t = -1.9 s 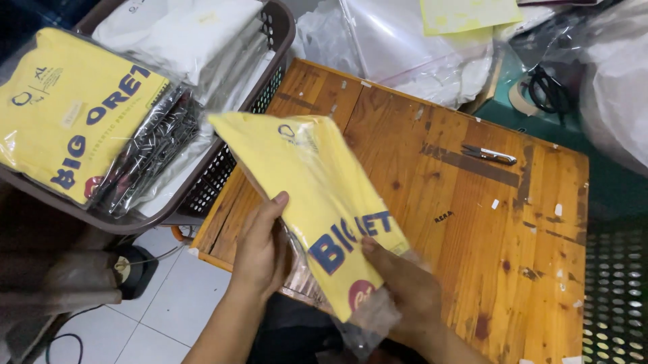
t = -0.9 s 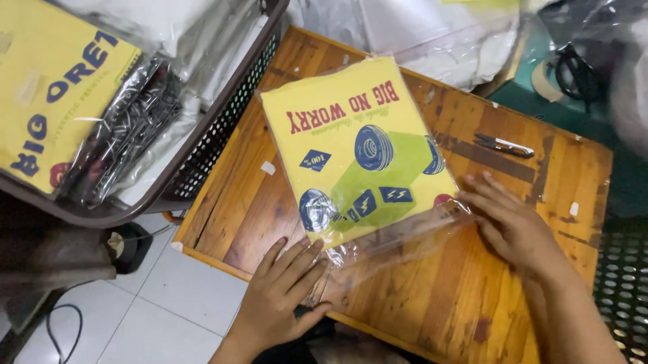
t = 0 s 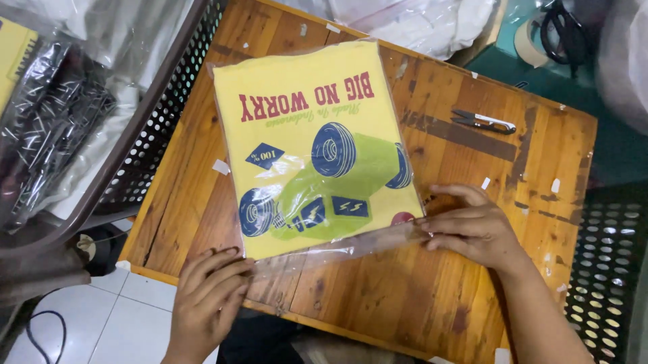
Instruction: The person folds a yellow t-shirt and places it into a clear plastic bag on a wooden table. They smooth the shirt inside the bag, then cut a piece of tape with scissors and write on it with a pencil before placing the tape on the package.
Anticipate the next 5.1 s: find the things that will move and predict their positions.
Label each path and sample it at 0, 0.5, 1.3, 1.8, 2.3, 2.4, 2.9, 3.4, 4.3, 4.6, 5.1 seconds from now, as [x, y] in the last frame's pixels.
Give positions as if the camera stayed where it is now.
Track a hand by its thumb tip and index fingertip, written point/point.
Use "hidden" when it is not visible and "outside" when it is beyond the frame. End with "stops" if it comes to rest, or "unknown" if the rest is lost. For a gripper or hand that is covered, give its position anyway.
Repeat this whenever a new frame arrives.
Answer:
yellow t-shirt in clear plastic bag: [314, 150] [309, 148] [309, 147] [309, 144] [310, 143] [309, 144] [308, 144] [308, 145] [306, 138] stops
left hand: [243, 284]/[251, 277] [249, 280]/[249, 266] [238, 246]/[239, 244] [237, 238]/[235, 232] [242, 236]/[237, 238] [242, 237]/[237, 240] [232, 234]/[231, 238] [228, 235]/[228, 237] [231, 225]/[223, 225] [354, 239]/[348, 189] [329, 221]/[321, 175]
right hand: [428, 249]/[423, 227] [422, 243]/[417, 238] [420, 232]/[418, 207] [411, 200]/[412, 193] [407, 198]/[425, 183] [400, 200]/[404, 198] [319, 240]/[316, 189] [367, 196]/[379, 188] [360, 191]/[382, 162] [360, 189]/[382, 154] [385, 185]/[416, 120]

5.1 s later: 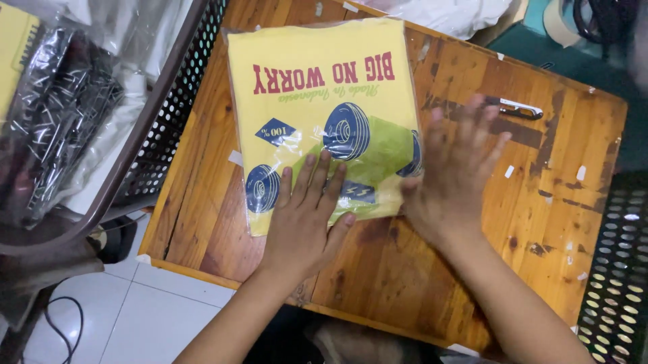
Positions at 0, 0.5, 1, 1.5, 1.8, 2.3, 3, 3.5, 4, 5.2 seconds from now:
yellow t-shirt in clear plastic bag: [324, 127] [318, 126] [325, 121] [328, 122] [328, 125] [318, 140] [341, 180] [336, 178] stops
left hand: [353, 213]/[343, 165] [337, 212]/[328, 163] [198, 176]/[236, 158] [187, 184]/[201, 167] [251, 197]/[241, 183] [252, 200]/[254, 173] [269, 140]/[223, 88] [349, 184]/[329, 128] [351, 184]/[334, 124] [352, 138]/[339, 91]
right hand: [407, 174]/[443, 106] [449, 145]/[417, 109] [486, 140]/[441, 113] [430, 179]/[425, 161] [321, 236]/[324, 208] [358, 210]/[345, 188] [414, 189]/[404, 180] [378, 179]/[406, 132] [375, 178]/[400, 133] [356, 142]/[371, 107]

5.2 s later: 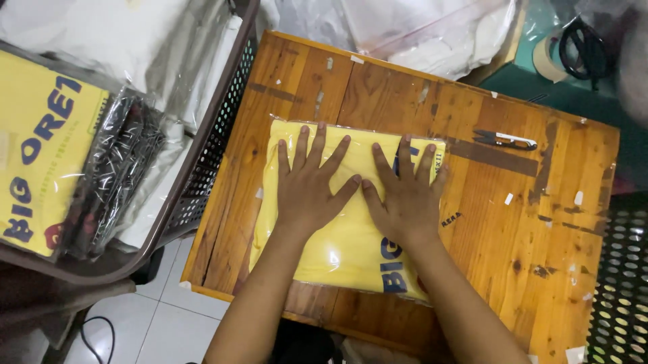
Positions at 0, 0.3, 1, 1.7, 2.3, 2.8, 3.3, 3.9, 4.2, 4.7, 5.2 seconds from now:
yellow t-shirt in clear plastic bag: [348, 210] [347, 213] [347, 207] [346, 205] [347, 205] [343, 209] [312, 180] [315, 192] [313, 187] [315, 174] [311, 169]
roll of masking tape: [552, 59] [552, 59] [552, 59] [552, 59] [552, 59] [552, 59] [552, 59] [552, 59] [552, 59] [524, 144] [480, 191]
large black-handled scissors: [581, 50] [581, 50] [581, 50] [581, 50] [581, 50] [581, 50] [581, 50] [581, 50] [581, 50] [548, 155] [493, 196]
left hand: [360, 179]/[348, 138] [314, 197]/[310, 144] [349, 240]/[336, 193] [352, 190]/[330, 148] [350, 191]/[329, 146] [364, 272]/[359, 229] [291, 218]/[298, 173] [403, 281]/[413, 235] [391, 247]/[374, 201] [374, 244]/[367, 192] [470, 225]/[480, 202]
right hand: [364, 182]/[376, 149] [382, 210]/[380, 169] [359, 232]/[357, 195] [367, 199]/[376, 163] [373, 200]/[378, 162] [409, 182]/[412, 143] [388, 250]/[400, 203] [546, 130]/[556, 101] [567, 76]/[580, 58] [517, 176]/[530, 155] [456, 212]/[470, 205]

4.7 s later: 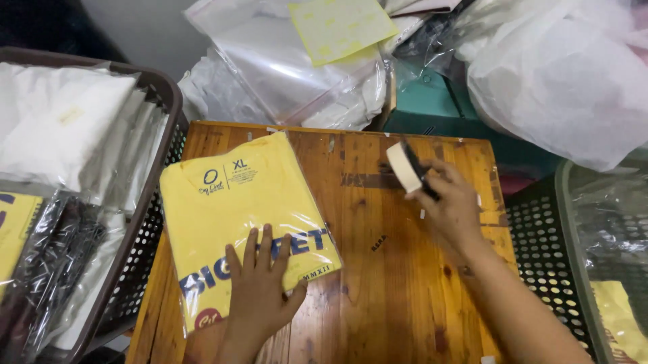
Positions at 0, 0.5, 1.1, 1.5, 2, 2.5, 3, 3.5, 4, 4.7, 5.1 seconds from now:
roll of masking tape: [404, 168] [378, 211] [381, 214] [375, 214] [370, 214] [365, 221] [357, 227] [346, 240] [348, 240] [339, 252] [343, 256]
large black-handled scissors: [421, 172] [389, 214] [399, 199] [396, 200] [380, 209] [377, 214] [371, 219] [364, 223] [363, 222] [365, 223] [381, 240]
left hand: [306, 280]/[289, 234] [377, 242]/[375, 220] [357, 240]/[361, 230] [363, 242]/[364, 242] [363, 245]/[360, 230] [362, 246]/[360, 238] [346, 237]/[347, 239] [317, 213]/[322, 221] [346, 234]/[344, 210] [332, 225]/[329, 219] [342, 233]/[339, 229]
right hand: [407, 193]/[411, 175] [368, 234]/[376, 226] [372, 229]/[381, 246] [373, 231]/[378, 241] [366, 238]/[374, 235] [358, 251]/[374, 240] [353, 256]/[366, 252] [347, 264]/[373, 267] [345, 266]/[373, 268] [363, 238]/[376, 227] [385, 268]/[387, 219]

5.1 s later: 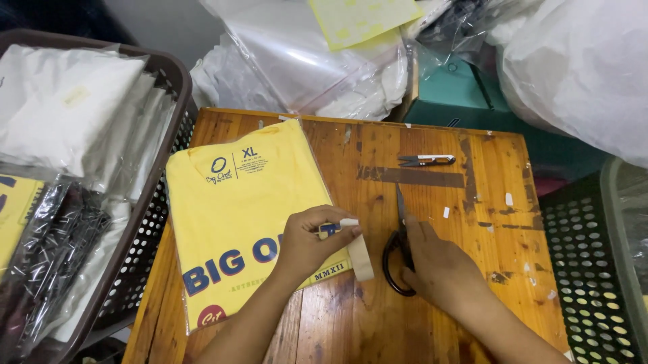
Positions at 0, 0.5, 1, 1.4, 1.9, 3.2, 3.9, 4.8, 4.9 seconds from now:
roll of masking tape: [359, 255] [360, 256] [378, 296] [384, 292] [379, 296] [385, 311] [384, 267] [379, 188] [376, 183]
large black-handled scissors: [402, 240] [448, 219] [462, 255] [453, 255] [448, 261] [444, 273] [452, 242] [444, 203] [445, 203]
small piece of masking tape: [348, 222] [354, 228] [367, 249] [370, 247] [374, 251] [384, 262] [353, 227] [374, 244] [374, 244]
left hand: [359, 230]/[356, 225] [344, 230]/[352, 228] [375, 255]/[368, 257] [380, 252]/[364, 262] [382, 257]/[365, 271] [390, 268]/[374, 284] [359, 225]/[369, 228] [382, 248]/[373, 204] [383, 248]/[371, 204]
right hand: [405, 271]/[407, 217] [459, 248]/[447, 194] [465, 269]/[443, 253] [451, 269]/[435, 256] [449, 280]/[430, 263] [443, 290]/[426, 276] [458, 276]/[435, 240] [449, 215]/[443, 191] [447, 218]/[442, 191]

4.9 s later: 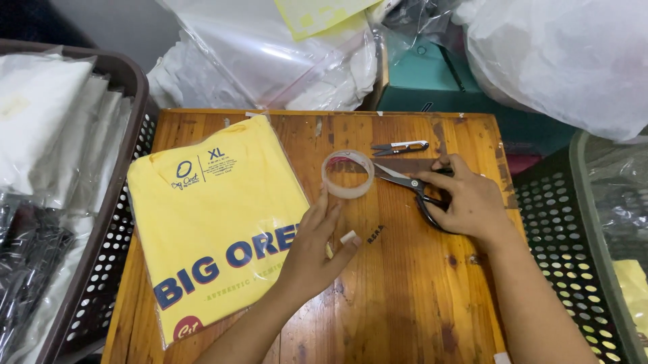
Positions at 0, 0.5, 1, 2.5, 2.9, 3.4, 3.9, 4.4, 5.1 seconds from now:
small piece of masking tape: [348, 237] [350, 236] [355, 239] [364, 242] [371, 257] [376, 256] [374, 256] stops
left hand: [357, 240]/[343, 196] [356, 241]/[358, 232] [356, 239]/[356, 232] [361, 246]/[362, 230] [360, 257]/[358, 247] [364, 268]/[376, 260] [362, 264]/[352, 275] [359, 262]/[351, 275] [377, 307]/[376, 263]
right hand: [423, 204]/[417, 176] [436, 208]/[422, 184] [398, 228]/[402, 231] [372, 241]/[372, 244] [379, 256]/[379, 258] [386, 255]/[397, 253] [390, 246]/[398, 249] [382, 262]/[397, 252] [460, 99]/[450, 72]

